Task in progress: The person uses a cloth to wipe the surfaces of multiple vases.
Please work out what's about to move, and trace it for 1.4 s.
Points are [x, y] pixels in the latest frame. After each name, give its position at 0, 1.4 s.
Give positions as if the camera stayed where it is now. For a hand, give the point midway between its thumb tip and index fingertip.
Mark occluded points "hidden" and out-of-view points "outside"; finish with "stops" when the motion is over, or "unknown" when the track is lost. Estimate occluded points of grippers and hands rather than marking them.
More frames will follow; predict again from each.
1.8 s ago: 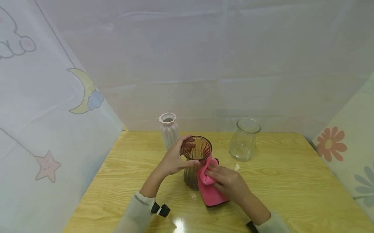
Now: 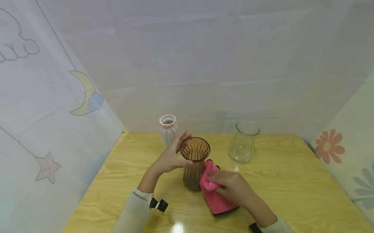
pink cloth: [216, 190] [213, 183]

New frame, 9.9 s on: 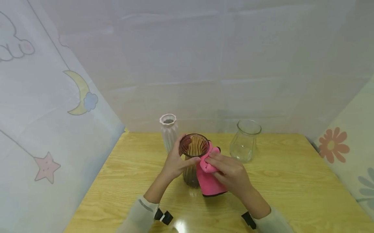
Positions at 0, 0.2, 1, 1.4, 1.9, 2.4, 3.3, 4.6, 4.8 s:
pink cloth: hidden [208, 175] [213, 182] [209, 169] [211, 181] [215, 185] [207, 175] [208, 174] [209, 179]

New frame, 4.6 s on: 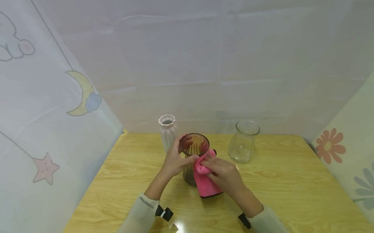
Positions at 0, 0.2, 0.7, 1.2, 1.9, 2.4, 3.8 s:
pink cloth: [207, 175] [207, 180] [214, 189] [209, 175] [209, 187] [208, 175] [209, 174]
right hand: [205, 168] [205, 175] [211, 183] [207, 166] [206, 184] [207, 169] [209, 169]

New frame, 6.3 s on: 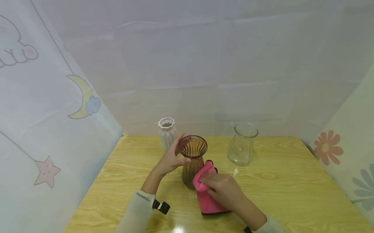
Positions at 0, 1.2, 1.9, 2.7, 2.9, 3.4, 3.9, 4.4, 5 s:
pink cloth: [209, 190] [210, 191] [205, 178] [208, 189] [207, 179] [204, 179] [207, 190] [205, 175] [204, 186]
right hand: [205, 183] [205, 186] [203, 169] [206, 183] [205, 172] [202, 174] [203, 187] [202, 167] [201, 183]

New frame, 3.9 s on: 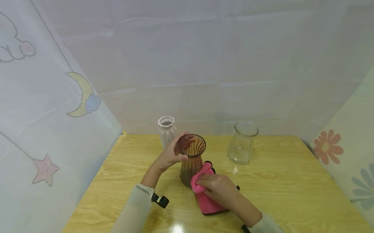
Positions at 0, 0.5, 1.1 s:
pink cloth: [207, 190] [205, 175] [204, 185]
right hand: [202, 186] [202, 167] [201, 182]

